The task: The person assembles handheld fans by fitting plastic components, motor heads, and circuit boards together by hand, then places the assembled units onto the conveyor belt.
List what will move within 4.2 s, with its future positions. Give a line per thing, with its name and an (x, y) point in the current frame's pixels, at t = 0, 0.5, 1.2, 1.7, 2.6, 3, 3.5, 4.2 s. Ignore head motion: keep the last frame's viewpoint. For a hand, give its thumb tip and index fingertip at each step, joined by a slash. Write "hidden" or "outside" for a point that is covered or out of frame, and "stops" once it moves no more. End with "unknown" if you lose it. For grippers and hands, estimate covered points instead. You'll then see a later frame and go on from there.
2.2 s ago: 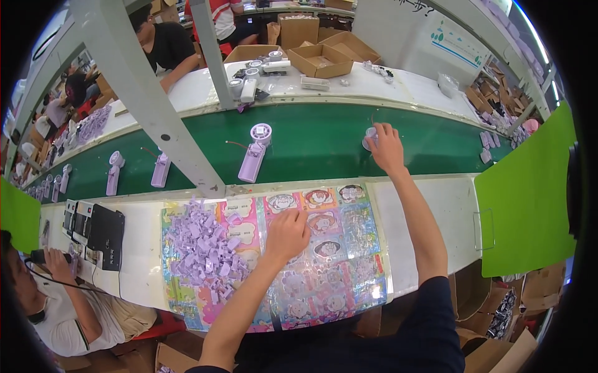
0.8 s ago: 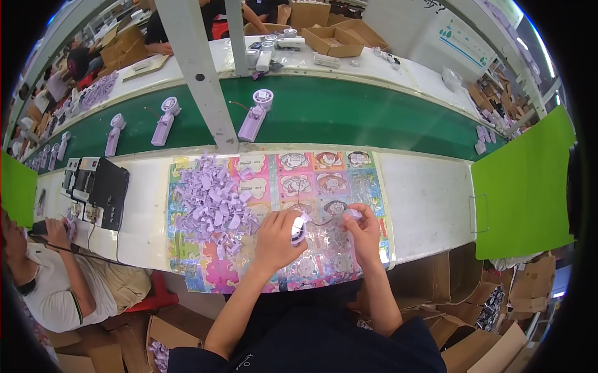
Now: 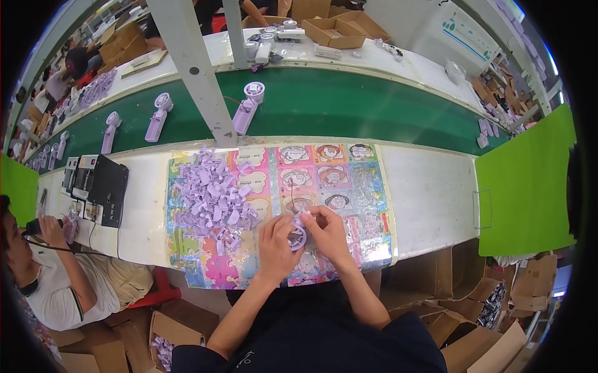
round purple fan head with wires: (295, 237) (293, 245) (293, 245) (316, 238) (402, 158) stops
small purple plastic hinge clip: (302, 217) (299, 224) (300, 227) (325, 219) hidden hidden hidden hidden
left hand: (302, 240)/(292, 222) (294, 230)/(292, 223) unknown
right hand: (302, 217)/(302, 215) (299, 230)/(299, 219) (299, 235)/(298, 225) (333, 213)/(330, 211) (414, 164)/(411, 165) (416, 163)/(412, 165) (417, 167)/(413, 167) (416, 168)/(412, 168)

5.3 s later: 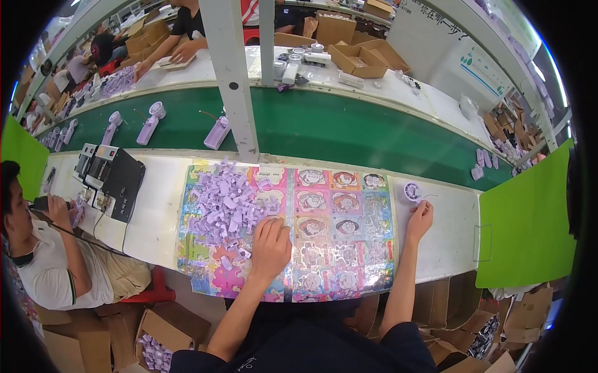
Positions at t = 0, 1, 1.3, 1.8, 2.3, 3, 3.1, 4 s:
small purple plastic hinge clip: hidden hidden hidden (256, 253) (298, 246) stops
left hand: (286, 237)/(286, 229) (258, 259)/(260, 249) (249, 262)/(252, 252) (259, 256)/(264, 249) (294, 251)/(299, 242) (294, 251)/(298, 240) stops
right hand: (423, 201)/(420, 200) (424, 200)/(421, 199) (423, 201)/(420, 200) (424, 201)/(421, 201) (424, 202)/(421, 200) (315, 240)/(314, 220) (304, 247)/(298, 228) (300, 248)/(300, 234)

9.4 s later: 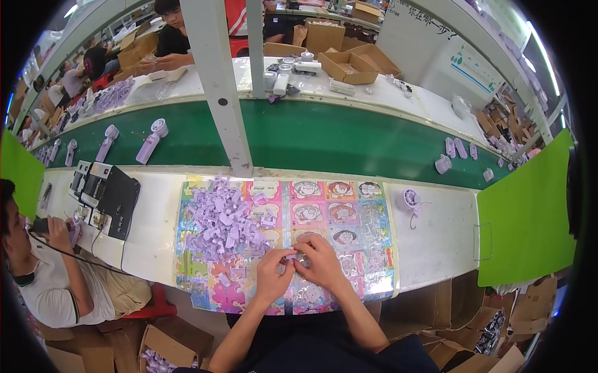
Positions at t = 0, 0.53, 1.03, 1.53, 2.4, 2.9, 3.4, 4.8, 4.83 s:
small purple plastic hinge clip: (291, 257) (291, 257) (291, 257) (292, 257) (292, 257) (304, 213) (305, 194) (327, 180) (328, 180)
left hand: (291, 261)/(293, 252) (291, 261)/(294, 252) (291, 262)/(293, 253) (290, 262)/(293, 254) (290, 261)/(292, 252) (290, 263)/(291, 250) (310, 256)/(311, 242) (327, 189)/(324, 177) (328, 189)/(325, 177)
right hand: (296, 260)/(296, 246) (296, 260)/(296, 246) (295, 261)/(296, 248) (295, 261)/(295, 247) (294, 261)/(295, 248) (304, 216)/(304, 203) (308, 201)/(308, 192) (333, 187)/(330, 176) (333, 187)/(330, 177)

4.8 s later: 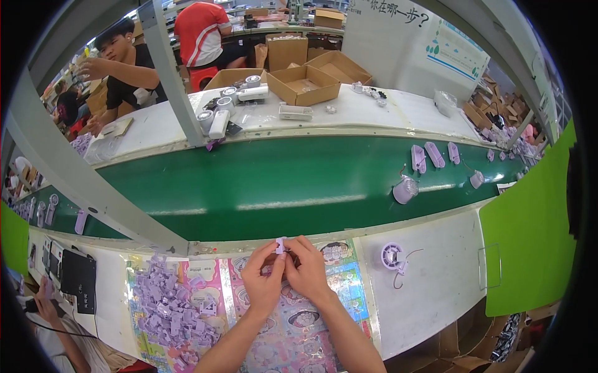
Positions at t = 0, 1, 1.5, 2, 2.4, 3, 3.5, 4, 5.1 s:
round purple fan head with wires: (405, 191) (405, 191) (389, 191) (307, 308) (258, 350) (253, 356) (253, 358) outside (249, 362)
small purple plastic hinge clip: (280, 246) (280, 249) (395, 161) (324, 258) (321, 322) (281, 326) (277, 326) (268, 338) (263, 325)
left hand: (282, 257)/(276, 243) (283, 256)/(275, 247) (290, 258)/(288, 251) (301, 278)/(300, 257) (274, 330)/(270, 313) (275, 333)/(269, 315) (274, 334)/(267, 318) (262, 341)/(257, 329) (253, 329)/(253, 326)
right hand: (288, 253)/(282, 242) (286, 255)/(285, 244) (384, 183)/(401, 164) (308, 295)/(332, 250) (322, 332)/(323, 314) (289, 336)/(276, 316) (284, 334)/(271, 315) (272, 346)/(270, 329) (351, 250)/(351, 234)

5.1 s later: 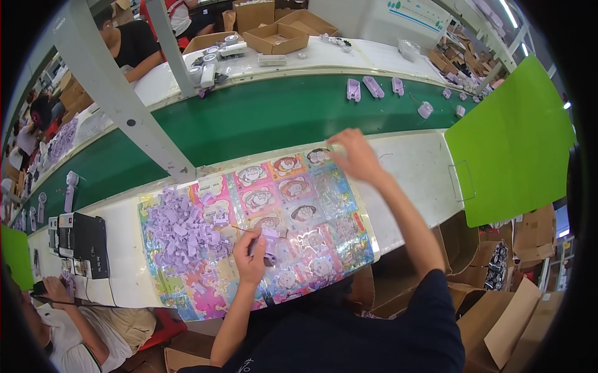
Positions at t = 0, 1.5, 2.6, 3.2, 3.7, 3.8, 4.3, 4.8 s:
round purple fan head with wires: (266, 250) (297, 243) (310, 241) (307, 166) (292, 121) (274, 113) (241, 106) (240, 109)
purple fan handle shell: (353, 90) (353, 90) (277, 235) (276, 187) (270, 154) (256, 145) (237, 137) (235, 140)
small purple plastic hinge clip: (269, 233) hidden (291, 241) (289, 178) (281, 136) (265, 127) (239, 120) (237, 124)
left hand: (261, 238)/(260, 237) (299, 250)/(283, 215) (292, 244)/(292, 225) (289, 184)/(287, 162) (278, 145)/(267, 134) (267, 135)/(256, 127) (235, 125)/(222, 124) (210, 199)/(219, 190)
right hand: (333, 157)/(331, 144) (302, 267)/(309, 227) (311, 242)/(311, 212) (315, 219)/(322, 199) (315, 216)/(320, 203) stops

